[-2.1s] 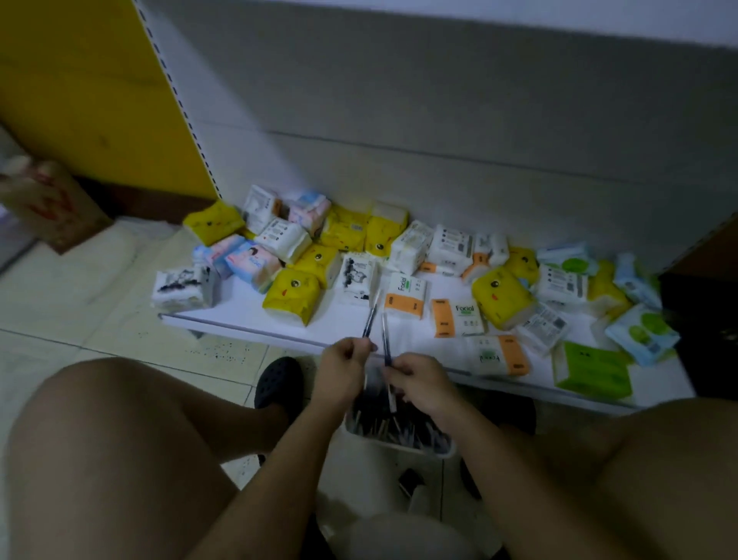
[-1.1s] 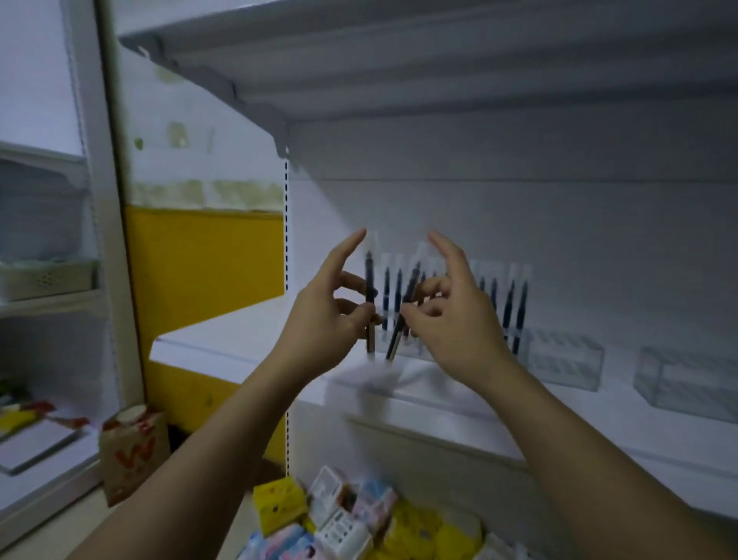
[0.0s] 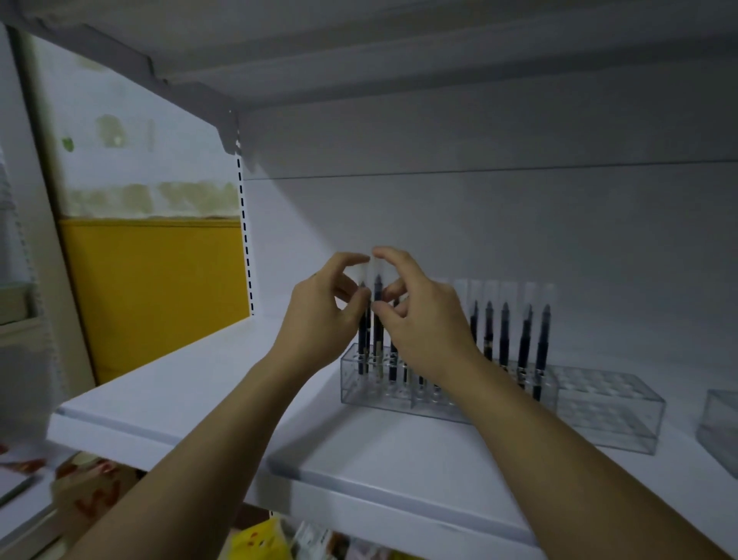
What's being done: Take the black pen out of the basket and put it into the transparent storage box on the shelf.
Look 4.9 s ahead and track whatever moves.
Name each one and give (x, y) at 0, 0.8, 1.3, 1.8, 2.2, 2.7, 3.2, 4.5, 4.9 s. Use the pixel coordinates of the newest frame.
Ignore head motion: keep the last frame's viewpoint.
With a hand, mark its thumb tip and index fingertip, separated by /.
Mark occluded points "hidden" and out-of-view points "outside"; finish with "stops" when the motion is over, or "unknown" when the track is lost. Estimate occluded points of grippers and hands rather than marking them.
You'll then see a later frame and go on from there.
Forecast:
black pen with clear cap: (378, 315) (376, 325) (375, 330) stops
left hand: (367, 284)/(367, 256) (372, 291)/(367, 273) (370, 293)/(366, 278) (359, 306)/(361, 259) (380, 361)/(375, 298) outside outside outside outside
right hand: (374, 297)/(370, 247) (373, 288)/(371, 253) (370, 289)/(373, 262) (392, 292)/(385, 259) (411, 369)/(414, 300) outside outside outside outside

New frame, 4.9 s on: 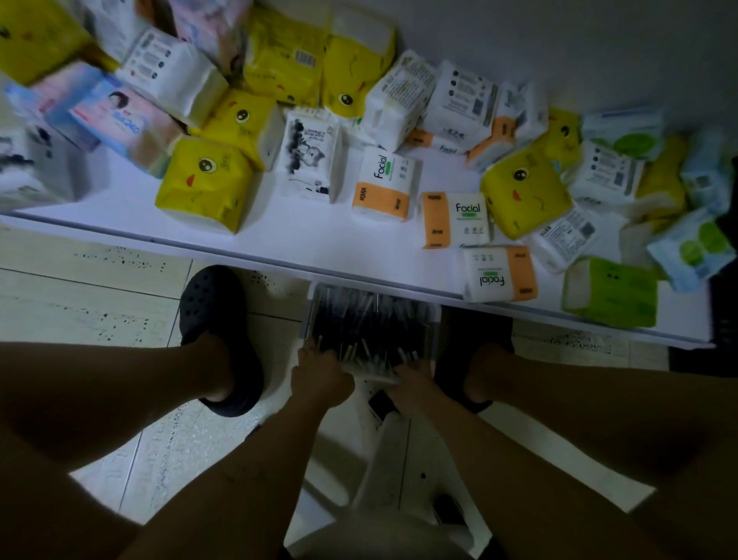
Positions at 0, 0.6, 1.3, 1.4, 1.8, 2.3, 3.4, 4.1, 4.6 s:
black pen with clear cap: hidden hidden (377, 336) (378, 324) (373, 250) hidden hidden hidden hidden
black pen with clear cap: hidden hidden (422, 328) (420, 316) (440, 209) hidden hidden hidden hidden
left hand: (345, 375)/(331, 355) (336, 363)/(339, 370) (371, 373)/(383, 358) (369, 354)/(372, 352) (385, 318)/(365, 334) unknown
right hand: (389, 390)/(390, 374) (410, 370)/(407, 386) (419, 387)/(419, 376) (414, 379)/(416, 370) (423, 347)/(426, 353) unknown

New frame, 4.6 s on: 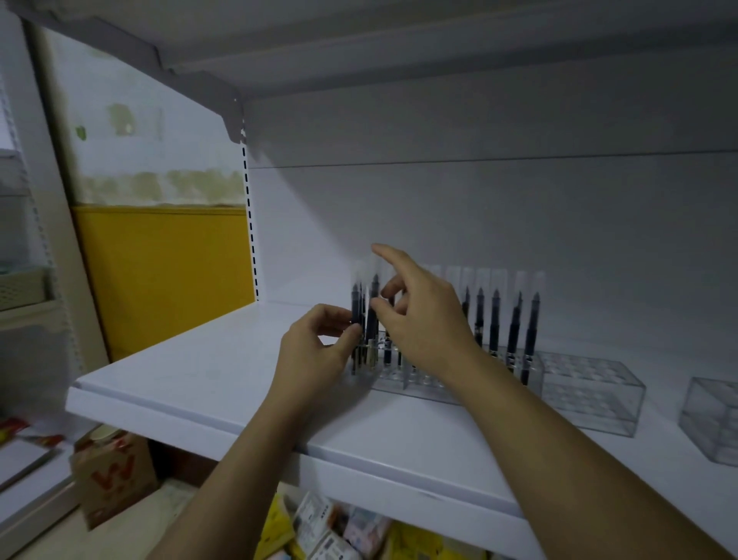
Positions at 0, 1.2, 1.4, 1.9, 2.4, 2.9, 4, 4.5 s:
black pen with clear cap: (372, 312) (371, 328) stops
left hand: (356, 322)/(355, 316) (353, 322)/(345, 313) (354, 358)/(342, 335) outside outside outside outside outside
right hand: (373, 293)/(372, 236) (380, 308)/(388, 241) (394, 354)/(400, 278) outside outside outside outside outside

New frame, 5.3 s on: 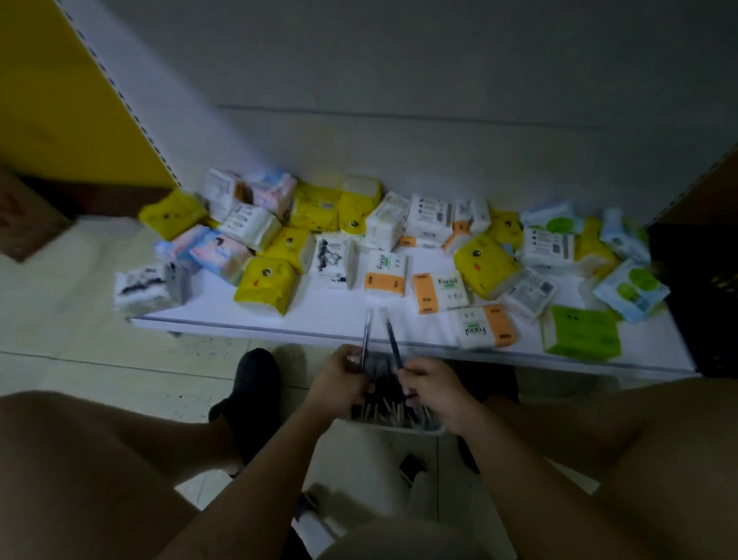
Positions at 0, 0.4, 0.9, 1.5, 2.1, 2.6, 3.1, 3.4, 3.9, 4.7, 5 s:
black pen with clear cap: (364, 349) (318, 243) outside outside outside outside outside outside outside outside outside
black pen with clear cap: (394, 349) (361, 244) outside outside outside outside outside outside stops
left hand: (365, 381)/(368, 362) (317, 252)/(330, 260) outside unknown
right hand: (399, 374)/(394, 372) (351, 282)/(345, 284) outside unknown

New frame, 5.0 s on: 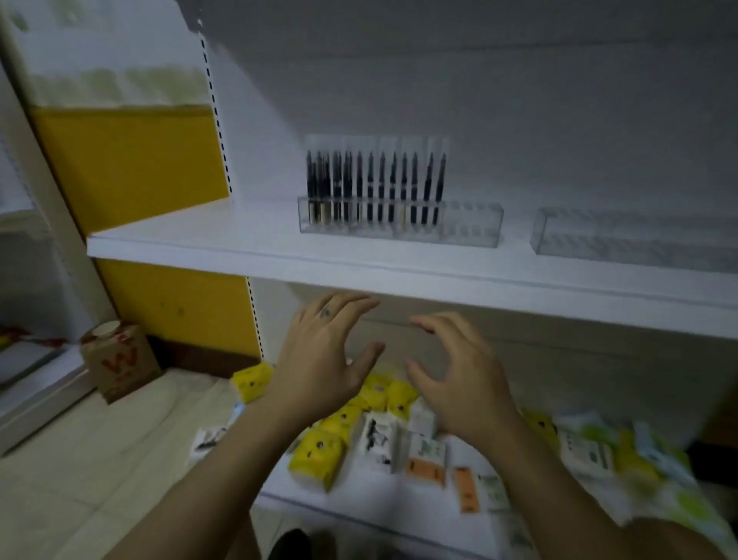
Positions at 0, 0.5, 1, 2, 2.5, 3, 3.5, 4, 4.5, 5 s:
black pen with clear cap: hidden hidden hidden hidden hidden hidden outside (404, 459) (360, 271) (337, 160)
black pen with clear cap: hidden hidden hidden hidden hidden hidden outside (415, 473) (391, 294) (380, 177)
left hand: (382, 340)/(376, 300) (415, 528)/(403, 483) outside outside outside outside outside (396, 473)/(400, 500) (358, 284)/(374, 286) (335, 172)/(344, 161)
right hand: (405, 354)/(408, 318) (438, 541)/(443, 506) outside unknown

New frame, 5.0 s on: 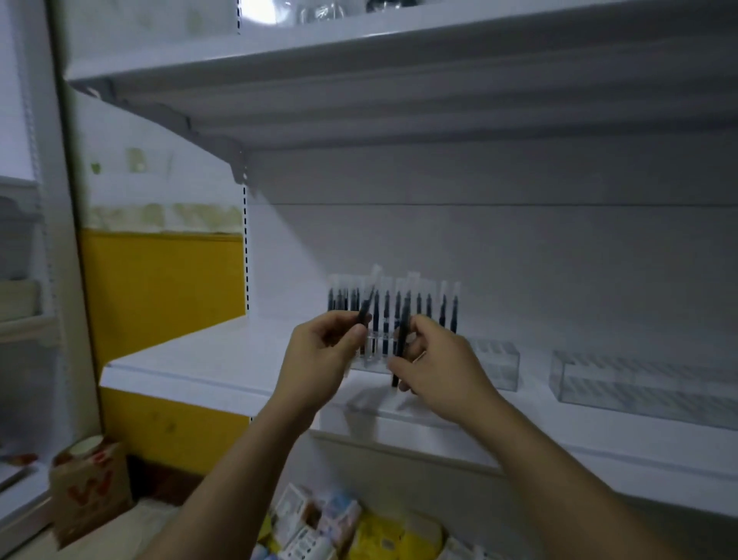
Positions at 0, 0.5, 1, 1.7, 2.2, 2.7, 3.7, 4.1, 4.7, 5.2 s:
black pen with clear cap: (362, 315) (353, 283) (352, 291) (352, 314) (352, 314) (348, 320) (348, 319) (349, 319) (359, 332) (359, 332)
black pen with clear cap: (402, 331) (384, 289) (372, 295) (363, 316) (360, 315) (360, 322) (362, 322) (362, 321) (368, 330) (368, 330)
left hand: (360, 326)/(369, 316) (354, 284)/(356, 278) (353, 291)/(354, 284) (355, 312)/(349, 302) (356, 310)/(347, 301) (351, 313)/(342, 305) (357, 274)/(354, 273) (348, 272)/(355, 268) (368, 319)/(368, 299) (405, 550)/(400, 512)
right hand: (387, 354)/(394, 343) (373, 294)/(379, 291) (360, 300)/(371, 300) (353, 320)/(368, 321) (355, 322)/(373, 325) (352, 329)/(372, 329) (361, 279)/(361, 275) (359, 278)/(358, 277) (368, 328)/(370, 295) outside/(419, 516)

